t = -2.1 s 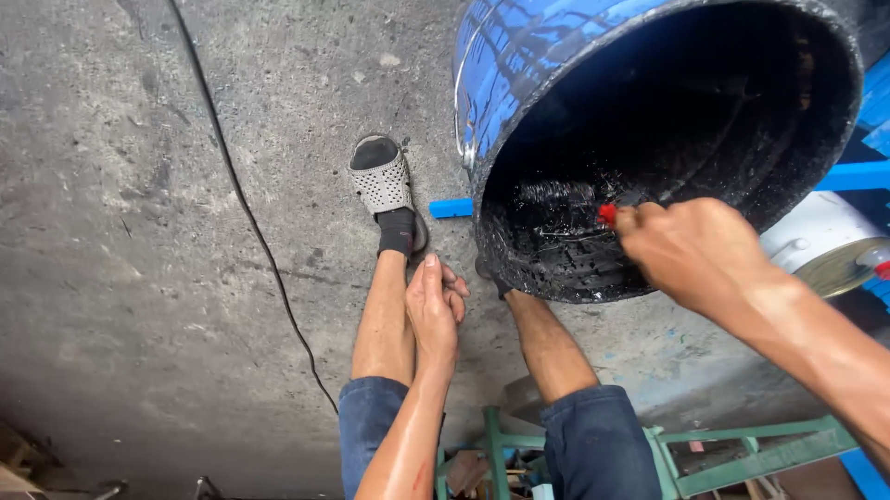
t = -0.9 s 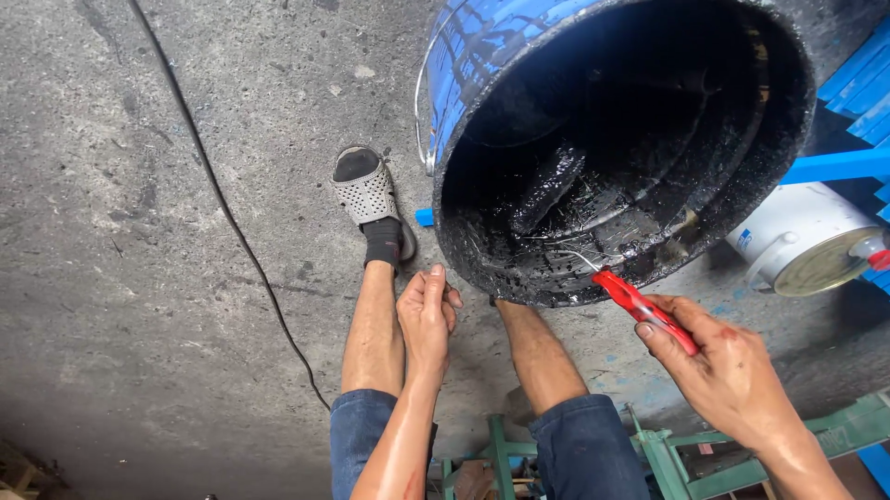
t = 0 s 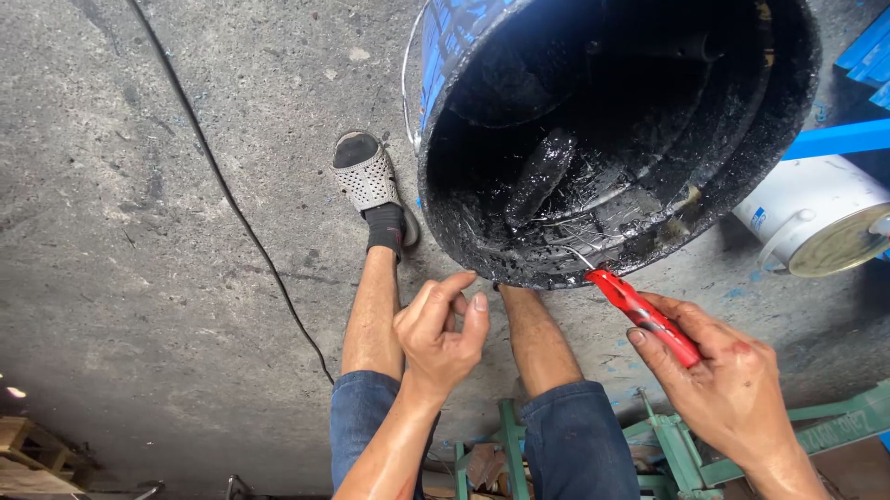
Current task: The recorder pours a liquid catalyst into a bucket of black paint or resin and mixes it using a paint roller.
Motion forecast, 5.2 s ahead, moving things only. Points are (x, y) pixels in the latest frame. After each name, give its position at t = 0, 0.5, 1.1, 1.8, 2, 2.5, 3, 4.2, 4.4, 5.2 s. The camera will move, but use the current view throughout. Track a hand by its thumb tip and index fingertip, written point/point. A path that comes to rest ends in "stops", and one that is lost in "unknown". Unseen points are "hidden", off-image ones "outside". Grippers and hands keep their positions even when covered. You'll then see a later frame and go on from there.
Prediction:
small paint roller with red handle: (578, 258) (517, 153) (509, 160) (502, 168) (548, 219) (548, 163) (578, 191) (548, 170) (569, 217) (524, 136)
left hand: (475, 291)/(463, 276) (457, 290)/(454, 301) (411, 278)/(430, 294) (413, 272)/(431, 288) (410, 269)/(429, 284) (407, 263)/(426, 279) (406, 259)/(427, 276) (417, 258)/(434, 274) (430, 263)/(437, 277) (431, 260)/(441, 281)
right hand: (635, 333)/(647, 295) (539, 181)/(551, 166) (527, 143)/(541, 140) (524, 193)/(526, 180) (607, 247)/(595, 231) (571, 196)/(575, 194) (629, 214)/(629, 200) (593, 203)/(598, 179) (625, 272)/(637, 235) (551, 162)/(567, 161)

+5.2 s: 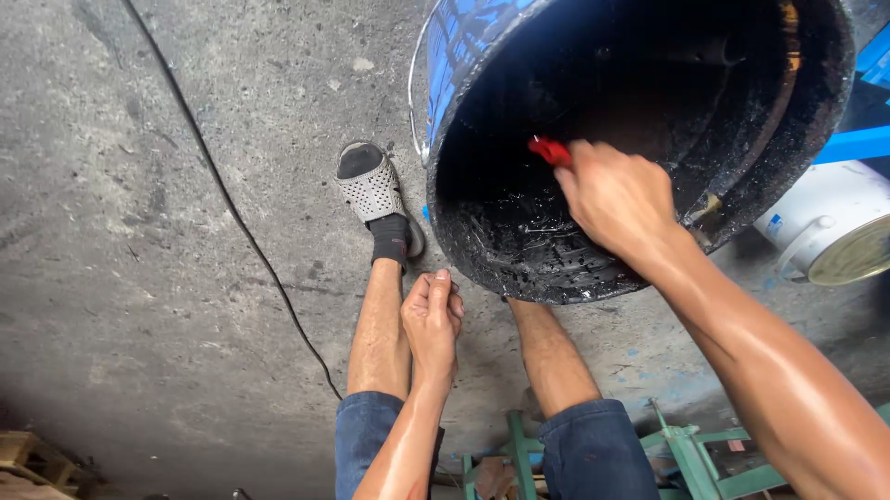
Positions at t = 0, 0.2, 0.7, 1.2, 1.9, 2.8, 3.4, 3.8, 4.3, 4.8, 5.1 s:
small paint roller with red handle: (535, 144) (534, 135) (531, 115) (537, 106) (528, 129) hidden hidden (509, 89) (567, 111) (551, 98) hidden
grey metal tube: (698, 51) (698, 51) (698, 51) (680, 46) (659, 113) (657, 85) stops
left hand: (442, 272)/(453, 294) (444, 275)/(456, 298) (448, 274)/(457, 299) (446, 275)/(459, 294) (445, 272)/(459, 288) (442, 272)/(455, 288) (446, 268)/(462, 286) (443, 266)/(460, 280) (442, 263)/(455, 281) (441, 261)/(454, 276) (443, 258)/(462, 268)
right hand: (565, 171)/(581, 169) (538, 134)/(545, 133) (545, 136)/(561, 133) (564, 120)/(571, 105) (561, 131)/(568, 118) (539, 121)/(544, 122) (526, 121)/(535, 130) (514, 124)/(519, 132) (594, 140)/(608, 134) (568, 127)/(587, 120) (540, 112)/(547, 112)

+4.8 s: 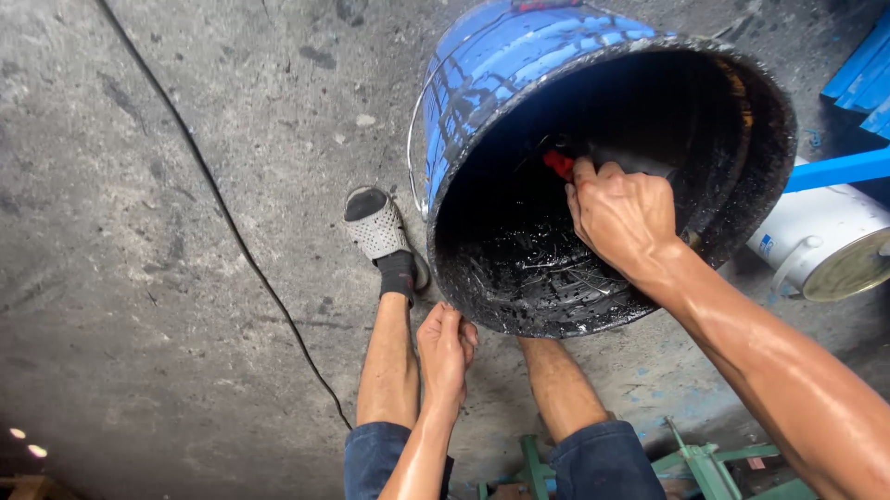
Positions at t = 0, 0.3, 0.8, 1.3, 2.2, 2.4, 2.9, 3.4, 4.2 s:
small paint roller with red handle: (551, 158) hidden hidden hidden (569, 224) (533, 191) (537, 150) (541, 151) (549, 130)
right hand: (568, 185)/(586, 177) (542, 166)/(547, 166) (551, 175)/(554, 174) (523, 166)/(533, 171) (616, 289)/(636, 255) (564, 235)/(579, 204) (543, 171)/(549, 148) (551, 177)/(556, 157) (559, 159)/(560, 136)

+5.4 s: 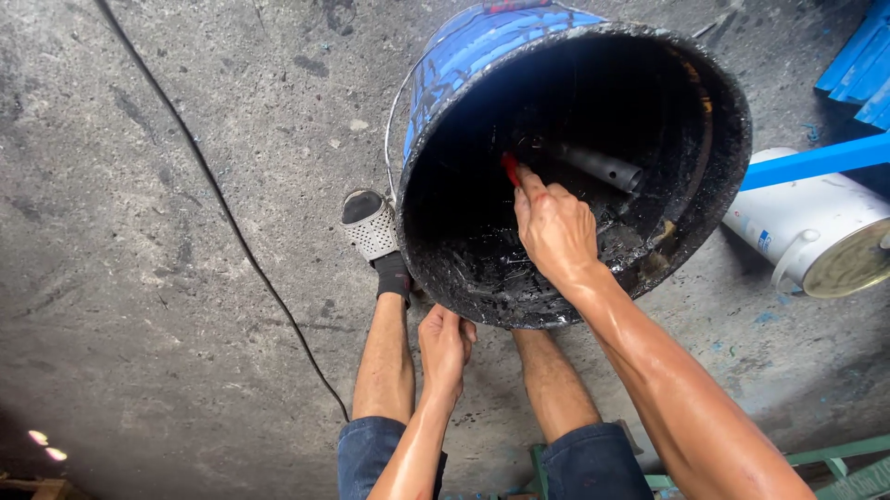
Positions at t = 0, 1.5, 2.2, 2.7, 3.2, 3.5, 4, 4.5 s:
small paint roller with red handle: (508, 162) (511, 149) (495, 153) (490, 193) (507, 146) (571, 132) hidden hidden
right hand: (521, 190)/(522, 168) (519, 175)/(528, 159) (501, 180)/(508, 168) (497, 224)/(507, 203) (520, 174)/(534, 167) (581, 141)/(607, 143) (569, 158)/(577, 162) (576, 168)/(581, 155)

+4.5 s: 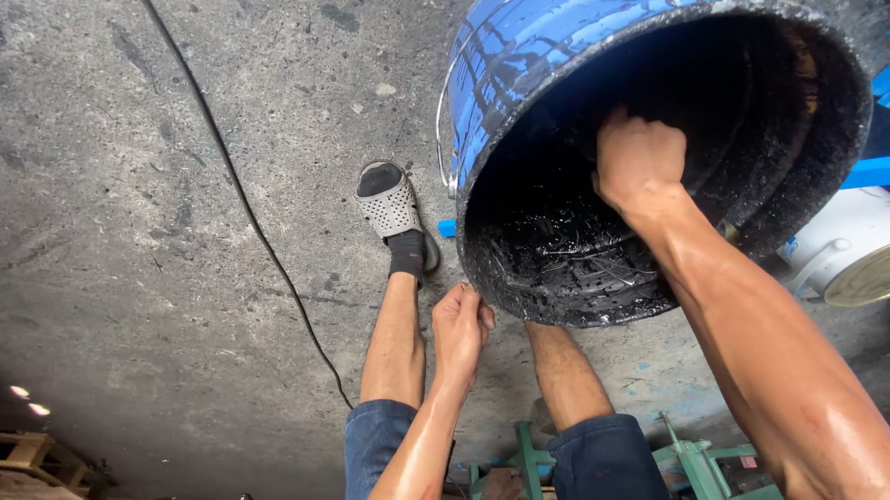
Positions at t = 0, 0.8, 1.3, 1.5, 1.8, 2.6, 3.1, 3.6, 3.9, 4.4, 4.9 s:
small paint roller with red handle: hidden (651, 188) (686, 254) (684, 266) (682, 271) (680, 279) (673, 297) (738, 406) (666, 350) (647, 331) (662, 331)
large paint roller with black handle: hidden (556, 202) (585, 215) (586, 220) (584, 223) (582, 225) (591, 254) (671, 305) (724, 306) (732, 260) (738, 260)
left hand: (470, 287)/(484, 307) (471, 286)/(486, 306) (464, 298)/(472, 322) (457, 330)/(457, 334) (543, 339)/(532, 292) (544, 337)/(528, 290) (444, 354)/(450, 331) (381, 383)/(397, 371) (463, 427)/(469, 416) (511, 438)/(509, 435) (292, 436)/(298, 422)
right hand: (618, 151)/(624, 137) (686, 301)/(727, 234) (712, 371)/(750, 303) (714, 385)/(750, 319) (709, 394)/(750, 325) (701, 402)/(755, 336) (707, 402)/(737, 337) (696, 435)/(694, 388) (694, 450)/(673, 385) (686, 443)/(641, 377) (689, 449)/(657, 378)

